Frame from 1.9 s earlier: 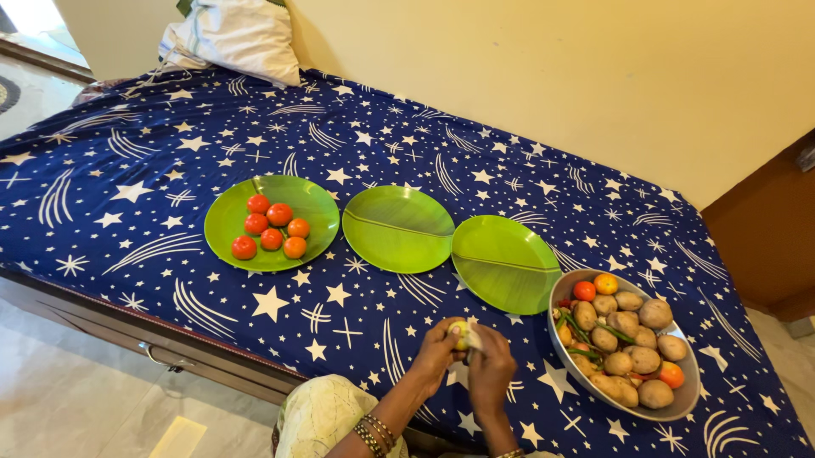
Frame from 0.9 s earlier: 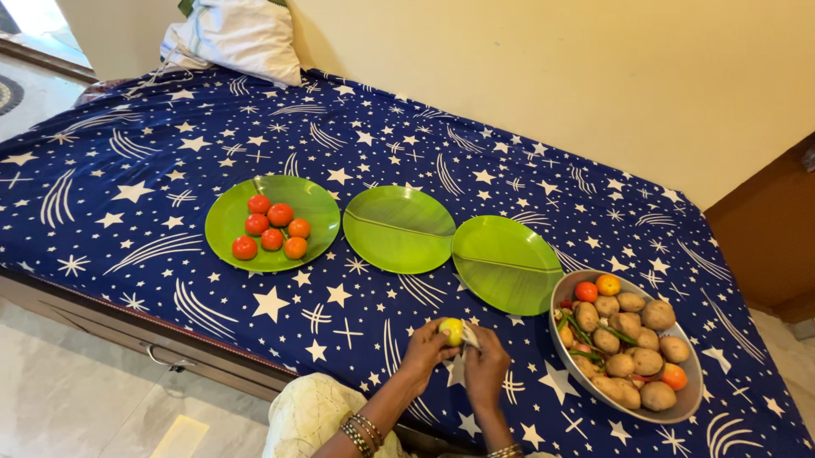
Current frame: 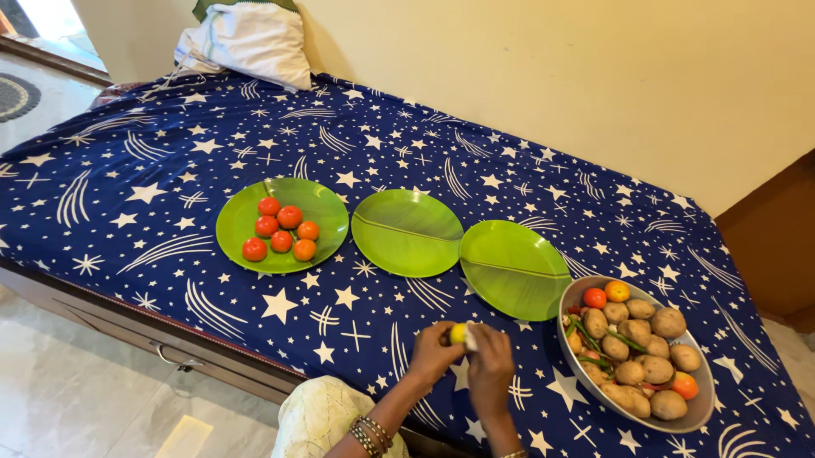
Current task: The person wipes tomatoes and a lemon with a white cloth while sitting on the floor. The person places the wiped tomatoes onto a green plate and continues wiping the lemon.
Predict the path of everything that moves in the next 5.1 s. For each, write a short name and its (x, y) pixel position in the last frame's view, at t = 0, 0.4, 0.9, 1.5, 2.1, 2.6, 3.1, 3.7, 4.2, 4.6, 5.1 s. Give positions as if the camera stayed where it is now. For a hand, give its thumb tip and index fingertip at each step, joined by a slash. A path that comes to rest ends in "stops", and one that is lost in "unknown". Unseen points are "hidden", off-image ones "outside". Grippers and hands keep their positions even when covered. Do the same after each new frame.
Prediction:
small white cloth: (471, 340) (468, 342) (482, 347) (490, 345) (489, 344) (492, 343) (490, 342) (497, 336) (499, 339) (493, 340) (492, 339)
left hand: (464, 346)/(466, 332) (461, 329)/(456, 324) (471, 338)/(465, 320) (475, 344)/(466, 321) (476, 349)/(471, 323) (474, 347)/(473, 324) (477, 354)/(475, 325) (461, 326)/(460, 314) (476, 340)/(474, 317) (471, 338)/(469, 318) (471, 335)/(467, 315)
right hand: (477, 345)/(472, 324) (475, 350)/(474, 325) (478, 345)/(473, 335) (486, 343)/(481, 329) (487, 343)/(481, 326) (489, 341)/(483, 322) (489, 344)/(483, 326) (503, 335)/(503, 325) (496, 341)/(497, 326) (501, 338)/(493, 329) (490, 340)/(489, 329)

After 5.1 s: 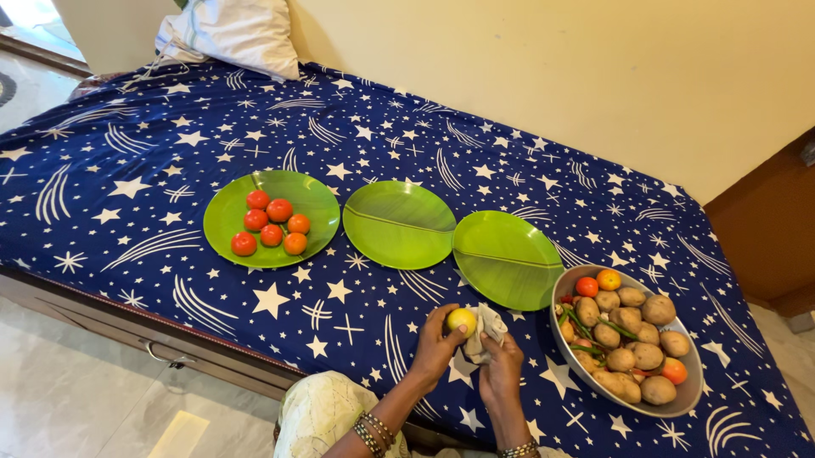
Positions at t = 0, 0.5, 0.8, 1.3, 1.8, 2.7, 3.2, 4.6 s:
yellow lemon: (461, 323) (467, 328) (461, 322) (460, 324) (457, 318) (448, 312) (447, 313) (454, 321)
small white cloth: (485, 332) (485, 334) (478, 331) (479, 335) (480, 335) (453, 331) (457, 333) (465, 334)
left hand: (464, 328)/(460, 308) (471, 340)/(466, 312) (467, 333)/(462, 310) (464, 331)/(460, 311) (453, 319)/(458, 307) (444, 307)/(449, 317) (440, 306)/(448, 312) (463, 333)/(460, 306)
right hand: (484, 333)/(483, 322) (483, 334)/(480, 311) (478, 334)/(480, 312) (477, 333)/(473, 312) (482, 335)/(480, 314) (466, 343)/(458, 315) (470, 343)/(461, 316) (474, 346)/(471, 316)

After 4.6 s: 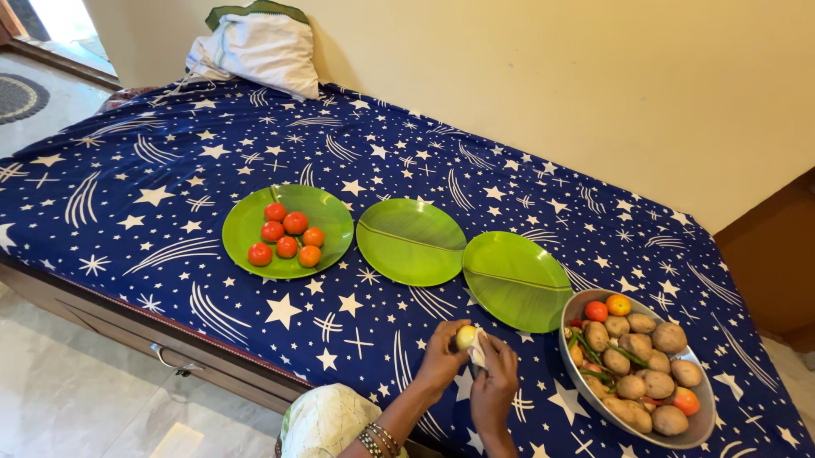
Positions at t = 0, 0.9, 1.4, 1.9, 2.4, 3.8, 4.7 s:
yellow lemon: (466, 338) (477, 341) (476, 345) (477, 346) (472, 339) (468, 341) (403, 267)
small white cloth: (478, 351) (493, 351) (493, 356) (495, 355) (488, 356) (481, 346) (474, 363)
left hand: (474, 351)/(472, 323) (478, 348)/(477, 324) (482, 354)/(474, 330) (480, 351)/(478, 329) (465, 335)/(467, 323) (474, 353)/(473, 324) (414, 271)/(397, 254)

